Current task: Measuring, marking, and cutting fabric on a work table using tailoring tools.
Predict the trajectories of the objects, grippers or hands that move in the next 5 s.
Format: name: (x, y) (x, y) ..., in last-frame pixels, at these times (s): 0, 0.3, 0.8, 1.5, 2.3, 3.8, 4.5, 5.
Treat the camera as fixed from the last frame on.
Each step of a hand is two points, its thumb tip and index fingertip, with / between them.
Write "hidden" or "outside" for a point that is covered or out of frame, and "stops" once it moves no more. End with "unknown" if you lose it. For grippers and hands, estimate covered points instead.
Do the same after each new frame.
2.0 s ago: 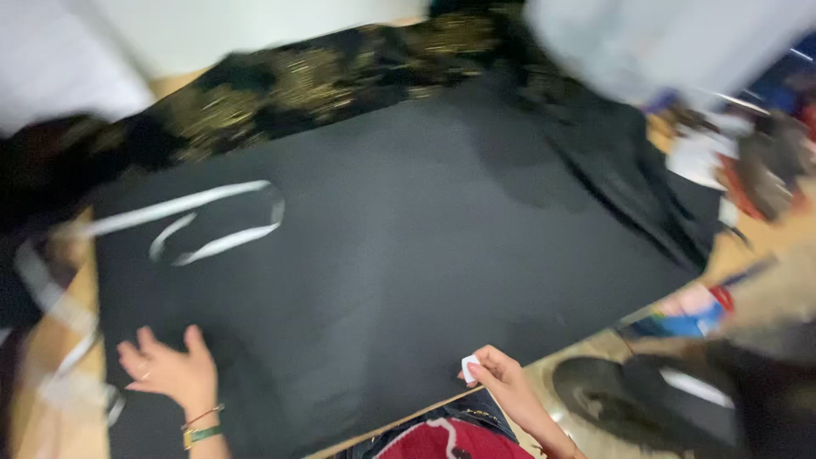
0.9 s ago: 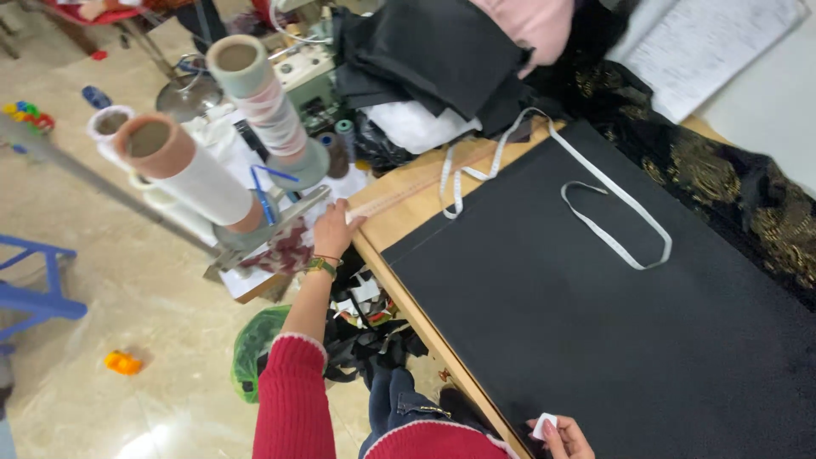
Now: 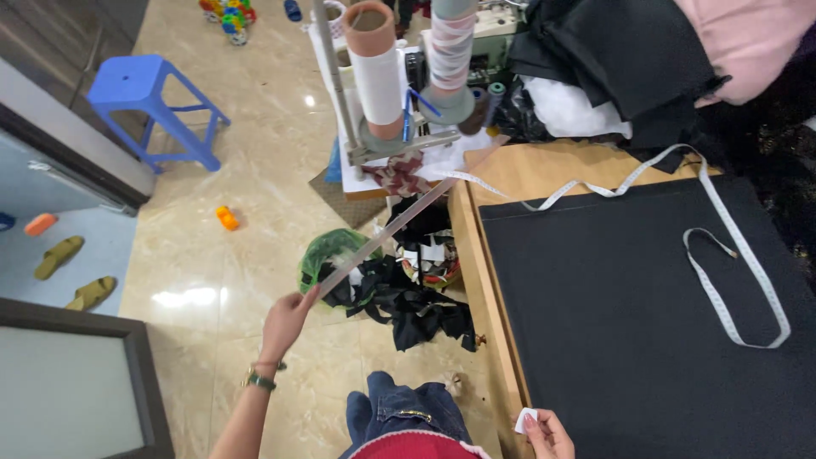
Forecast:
long clear ruler: (405, 218) (412, 221) (640, 181) outside outside outside outside outside
white tailor's chalk: (525, 421) (514, 413) (529, 425) outside outside outside outside outside
left hand: (318, 287)/(296, 316) (318, 306)/(299, 337) (520, 315)/(515, 318) outside outside outside outside outside
right hand: (526, 415)/(524, 419) (514, 410)/(511, 413) (530, 422)/(522, 422) outside outside outside outside outside

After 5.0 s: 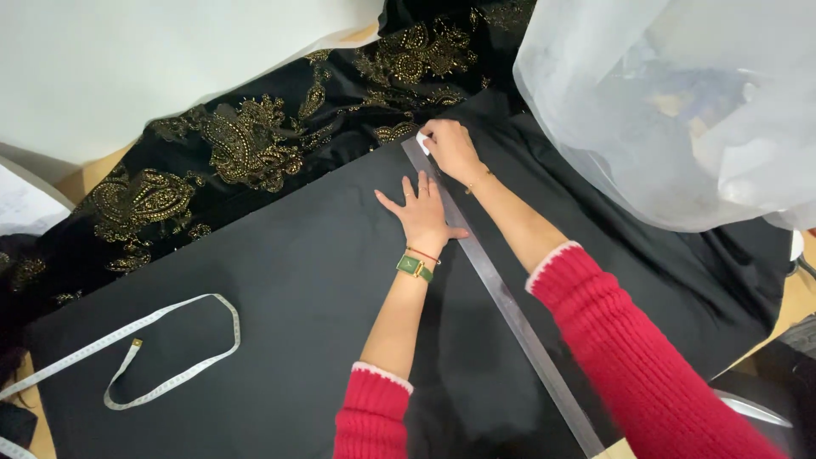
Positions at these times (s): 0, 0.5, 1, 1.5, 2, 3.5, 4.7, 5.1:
long clear ruler: (495, 287) (497, 296) (504, 304) (502, 306) (502, 305) (495, 298) (713, 215) (709, 211)
white tailor's chalk: (423, 143) (599, 382) (592, 351) (600, 362) (586, 354) outside (733, 301) (709, 273)
left hand: (467, 238)/(430, 180) (465, 233)/(435, 185) (533, 356)/(508, 316) (535, 364)/(505, 315) (539, 367)/(505, 316) (550, 379)/(501, 314) (507, 378)/(469, 341) (464, 385)/(419, 362)
right hand: (424, 138)/(418, 132) (609, 382)/(598, 373) (598, 360)/(585, 324) (601, 367)/(587, 333) (590, 357)/(576, 324) outside (751, 293)/(736, 299) (733, 260)/(735, 258)

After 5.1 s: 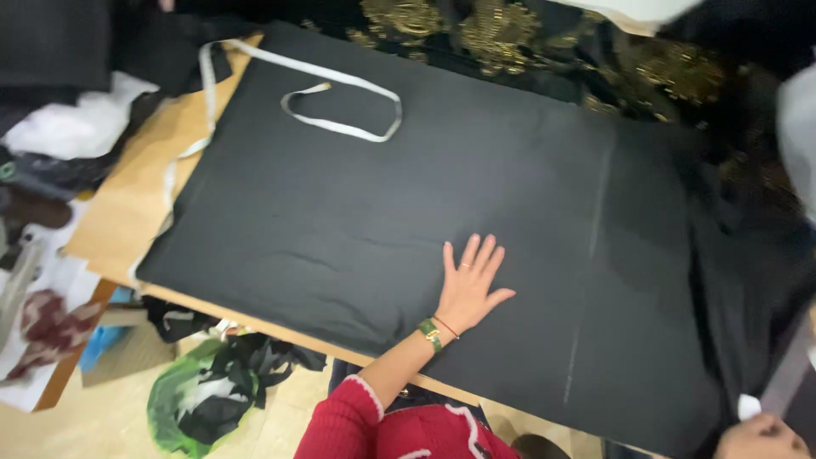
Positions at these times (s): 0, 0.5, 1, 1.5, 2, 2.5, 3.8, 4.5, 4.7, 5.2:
long clear ruler: (793, 367) hidden hidden hidden (779, 352) stops
plain black fabric sheet: (465, 223) (465, 223) (427, 207) (423, 189) (431, 192) (452, 207) stops
left hand: (514, 292)/(500, 249) (313, 162)/(286, 136) (326, 55)/(321, 28) (326, 38)/(320, 16) (332, 66)/(325, 35) (366, 282)/(368, 242) (563, 383)/(583, 343) (561, 408)/(582, 364) (537, 422)/(574, 396) (510, 427)/(537, 409)
right hand: (778, 417)/(778, 420) (609, 245)/(629, 232) (568, 159)/(591, 148) (564, 124)/(589, 115) (552, 191)/(576, 172) (602, 346)/(637, 337) outside outside outside outside

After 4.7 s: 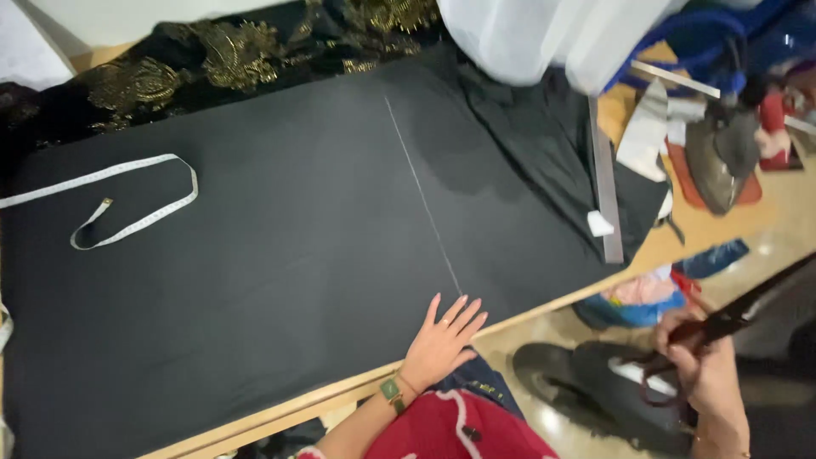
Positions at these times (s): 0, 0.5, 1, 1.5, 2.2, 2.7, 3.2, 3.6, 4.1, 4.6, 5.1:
large tailor's scissors: (717, 325) (532, 422) (532, 445) (508, 417) (494, 382) (493, 374) (479, 340) (476, 336) (461, 293) (458, 279) (453, 253)
left hand: (476, 356)/(485, 315) (458, 377)/(467, 346) (458, 356)/(463, 335) (463, 370)/(468, 340) (462, 373)/(462, 334) stops
right hand: (667, 345)/(684, 282) (556, 434)/outside (546, 451)/outside (513, 430)/(494, 390) (497, 388)/(482, 379) (493, 377)/(480, 385) (481, 344)/(472, 362) (479, 335)/(472, 364) (457, 293)/(456, 313) (458, 277)/(457, 307) (451, 254)/(453, 279)

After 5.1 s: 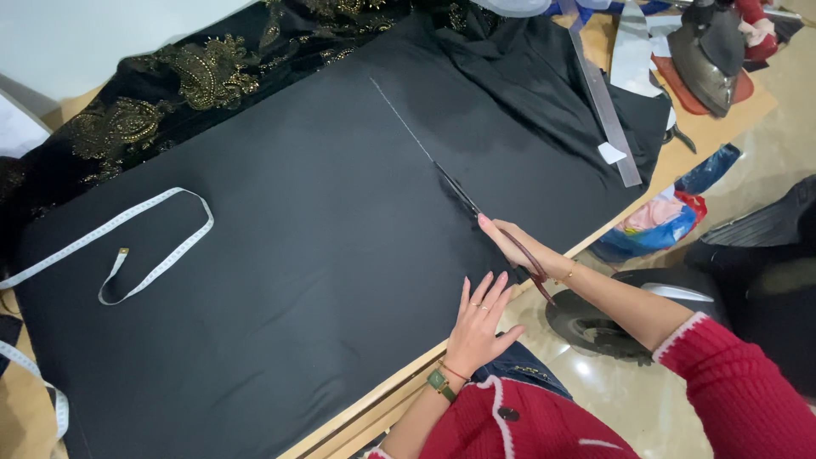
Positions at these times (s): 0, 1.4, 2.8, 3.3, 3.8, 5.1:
large tailor's scissors: (479, 215) (522, 182) hidden hidden hidden (538, 146)
plain black fabric sheet: (312, 242) (316, 248) (304, 229) (300, 217) (311, 214) (341, 229)
left hand: (525, 323)/(513, 287) (392, 250)/(352, 233) (432, 287)/(394, 260) (384, 268)/(384, 263) (402, 248)/(382, 220) (333, 240)/(302, 225)
right hand: (480, 216)/(485, 242) (513, 194)/(540, 199) unknown

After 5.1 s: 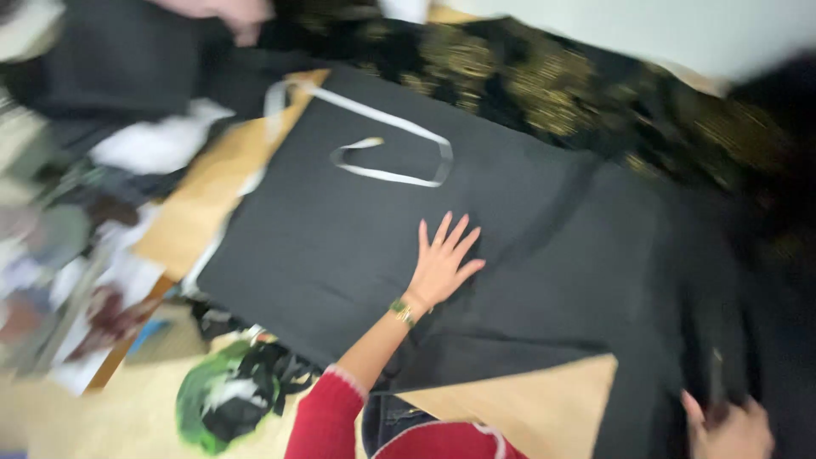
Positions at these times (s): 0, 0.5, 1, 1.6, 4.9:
large tailor's scissors: (717, 402) (714, 336) (711, 278) (719, 289) (648, 347)
plain black fabric sheet: (491, 261) (471, 233) (489, 252) (489, 256) (470, 248)
left hand: (480, 263)/(475, 231) (364, 201)/(345, 177) (353, 209)/(335, 186) (392, 180)/(378, 162) (520, 391)/(529, 341)

